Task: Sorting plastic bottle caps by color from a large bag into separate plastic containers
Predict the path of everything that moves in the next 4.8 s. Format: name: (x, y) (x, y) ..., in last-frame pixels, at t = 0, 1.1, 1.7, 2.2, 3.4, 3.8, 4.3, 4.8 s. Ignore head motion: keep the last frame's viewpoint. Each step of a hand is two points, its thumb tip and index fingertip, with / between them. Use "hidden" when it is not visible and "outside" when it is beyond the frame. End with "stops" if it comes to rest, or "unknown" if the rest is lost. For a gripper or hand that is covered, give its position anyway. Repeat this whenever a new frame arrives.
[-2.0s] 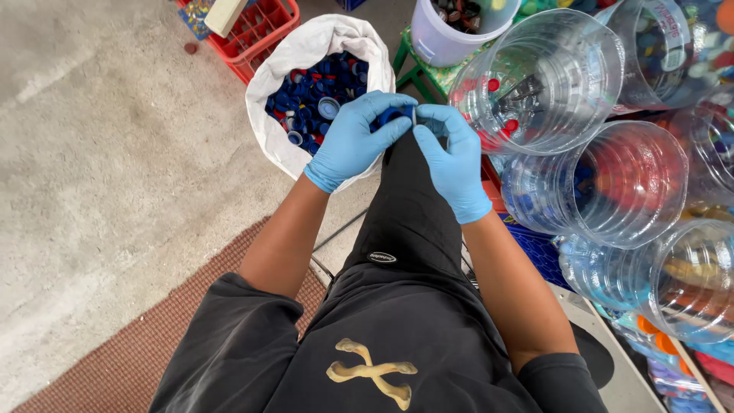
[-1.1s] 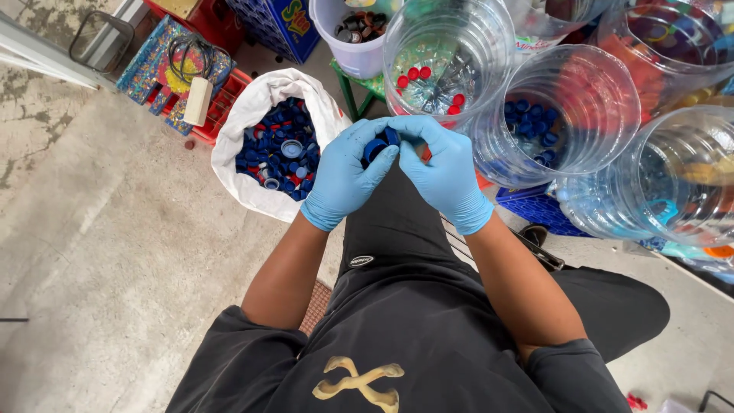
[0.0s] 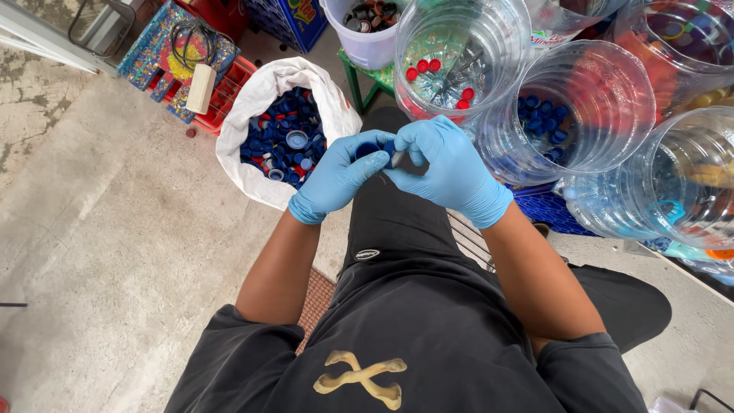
handful of bottle caps: (369, 150) (404, 156) (496, 158) (522, 156) (517, 175) (523, 175) (529, 180) (521, 179)
blue bottle cap: hidden hidden (523, 153) hidden (725, 96) hidden hidden hidden
blue bottle cap: hidden hidden hidden hidden (527, 168) (531, 171) (540, 178) (636, 128)
left hand: (390, 151)/(402, 141) (420, 159)/(435, 155) (515, 144)/(513, 157) (544, 145)/(539, 159) (540, 184)/(538, 179) (534, 192)/(546, 181) (549, 195)/(556, 188) (545, 189)/(561, 185)
right hand: (390, 170)/(397, 151) (685, 61)/(664, 58) (525, 164)/(525, 137) unknown

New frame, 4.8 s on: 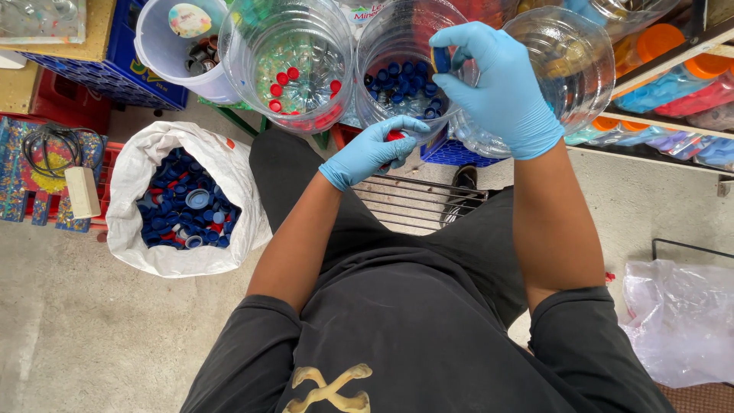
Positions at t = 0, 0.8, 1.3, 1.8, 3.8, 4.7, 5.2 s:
handful of bottle caps: (392, 142) (385, 105) (377, 100) (369, 96) (416, 121) (366, 127) (349, 134)
blue bottle cap: (442, 60) (425, 91) (431, 80) (455, 13) hidden hidden hidden
yellow bottle cap: (434, 60) (418, 92) (415, 84) (404, 81) hidden hidden hidden
red bottle cap: hidden hidden hidden hidden (419, 119) (367, 124) outside
left hand: (414, 142)/(427, 132) (413, 96)/(418, 88) (403, 88)/(408, 86) (393, 88)/(397, 85) (429, 122)/(433, 128) (377, 125)/(381, 140) (340, 129)/(356, 124)
right hand: (439, 74)/(436, 44) (417, 103)/(420, 71) (421, 92)/(426, 59) (462, 26)/outside (594, 25)/(579, 24) (376, 126)/(362, 107) (326, 7)/outside

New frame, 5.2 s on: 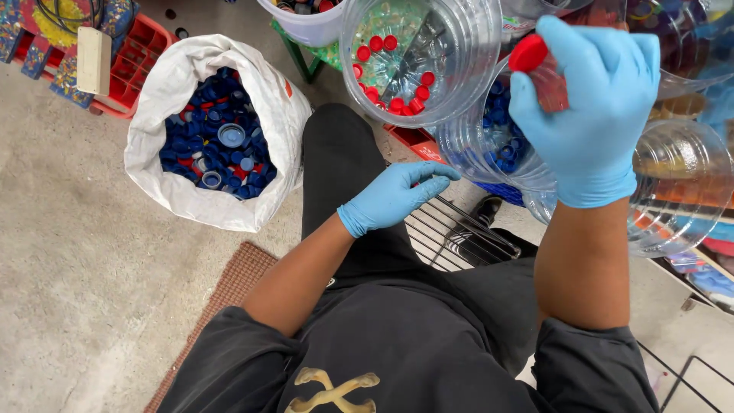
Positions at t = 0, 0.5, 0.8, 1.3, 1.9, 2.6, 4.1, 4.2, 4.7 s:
handful of bottle caps: (449, 186) (430, 189) (463, 210) (465, 220) (484, 237) (447, 225) hidden hidden hidden
blue bottle cap: hidden hidden (469, 209) (649, 180) hidden hidden hidden hidden hidden
red bottle cap: hidden hidden hidden (475, 211) (497, 220) (455, 208) (513, 206) (509, 213) (489, 212)
left hand: (446, 182)/(460, 177) (447, 142)/(469, 177) (484, 164)/(497, 186) (494, 178)/(505, 199) (501, 237)/(534, 181) (461, 223)/(504, 175) (514, 215)/(515, 203) (512, 221)/(512, 209) (495, 221)/(494, 211)
right hand: (523, 67)/(538, 32) (439, 184)/(454, 162) (466, 219)/(481, 192) (620, 200)/(695, 172) (510, 238)/(517, 212) (460, 219)/(461, 198) (504, 215)/(523, 196) (504, 220)/(519, 201) (485, 222)/(490, 199)

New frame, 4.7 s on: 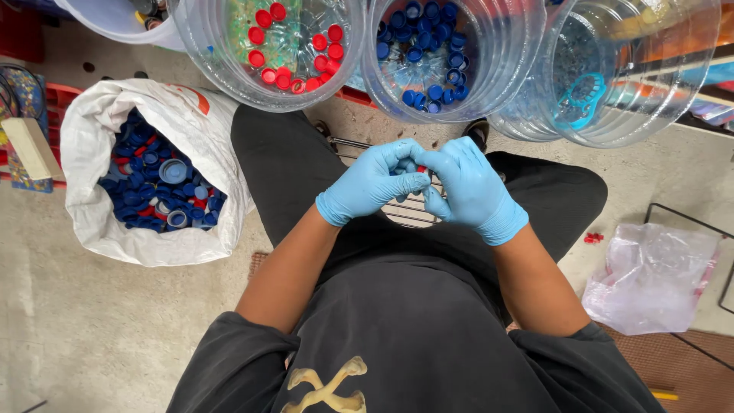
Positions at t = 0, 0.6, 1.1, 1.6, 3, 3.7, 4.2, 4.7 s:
handful of bottle caps: hidden hidden hidden hidden hidden hidden (390, 187) (375, 192)
red bottle cap: (421, 169) (418, 178) (455, 197) (464, 194) (433, 190) (366, 167) (400, 157) (350, 28)
white cap insert: hidden hidden hidden (469, 196) (507, 139) hidden hidden hidden
left hand: (429, 176)/(428, 165) (428, 182)/(429, 178) (465, 208)/(463, 201) (478, 207)/(478, 206) (438, 189)/(434, 207) (361, 164)/(366, 187) (390, 153)/(397, 180) (340, 123)/(391, 149)
right hand: (420, 181)/(416, 155) (424, 191)/(419, 169) (457, 200)/(453, 186) (455, 206)/(464, 189) (519, 134)/(497, 120) outside (397, 165)/(382, 147) (339, 74)/outside

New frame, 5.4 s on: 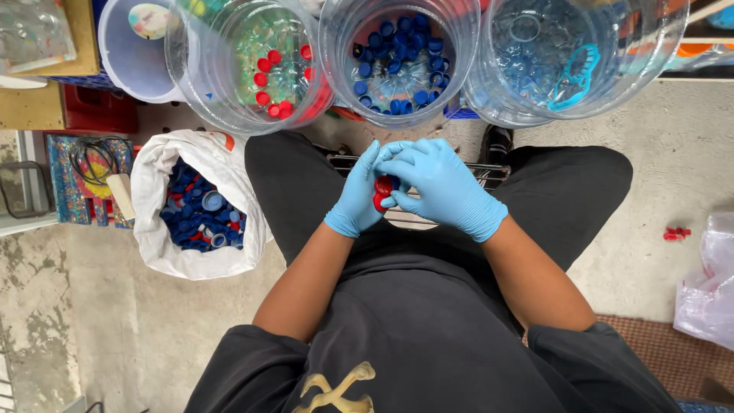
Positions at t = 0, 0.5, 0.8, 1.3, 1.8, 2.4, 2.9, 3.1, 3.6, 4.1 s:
blue bottle cap: (395, 181) (385, 124) (382, 50) hidden hidden hidden hidden hidden hidden hidden
red bottle cap: (381, 202) (369, 205) (356, 192) (344, 179) (307, 178) (162, 103) hidden hidden hidden hidden
red bottle cap: (383, 186) (373, 185) (355, 173) (336, 160) (329, 162) (285, 161) (261, 121) (213, 102) hidden hidden
left hand: (376, 141)/(409, 146) (371, 148)/(391, 162) (343, 144)/(363, 145) (321, 133)/(338, 130) (321, 150)/(326, 133) (295, 164)/(285, 146) (272, 126)/(252, 98) (235, 110)/(207, 82) (233, 108)/(200, 66) (219, 223)/(208, 207)
right hand: (393, 194)/(378, 169) (388, 124)/(370, 102) (396, 76)/(399, 1) (345, 195)/(326, 173) (310, 188)/(297, 173) (304, 102)/(255, 64) (368, 180)/(356, 151) (395, 178)/(383, 155) (420, 179)/(410, 155) (392, 196)/(379, 182)

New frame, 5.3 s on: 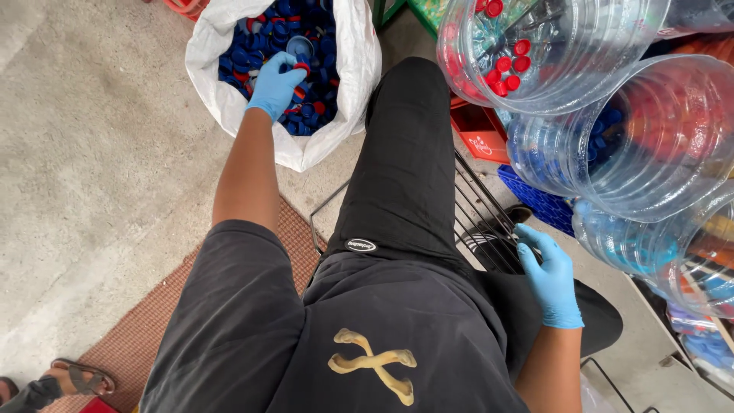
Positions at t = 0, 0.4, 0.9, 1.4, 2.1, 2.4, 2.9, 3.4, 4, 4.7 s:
handful of bottle caps: (298, 71) (287, 74) (277, 73) (334, 87) (556, 194) (648, 184) (645, 183) (626, 195) (612, 192) (607, 192)
blue bottle cap: hidden hidden hidden hidden (599, 193) outside hidden hidden hidden hidden
green bottle cap: hidden hidden hidden hidden hidden (673, 198) (671, 196) (683, 204) (697, 214) (692, 210)
left hand: (303, 71)/(298, 72) (293, 63)/(286, 69) (281, 54)/(275, 58) (341, 64)/(332, 70) (586, 188)/(578, 181) (682, 173)/(677, 174) (677, 169)/(671, 171) (674, 182)/(665, 177) (648, 178)/(646, 174) (646, 177)/(649, 175)
right hand: (522, 246)/(518, 227) (525, 247)/(522, 227) (528, 236)/(523, 214) (475, 204)/(467, 179) (602, 202)/(620, 182) outside outside (636, 190)/(652, 177) (678, 209)/(717, 203) (674, 203)/(710, 200)

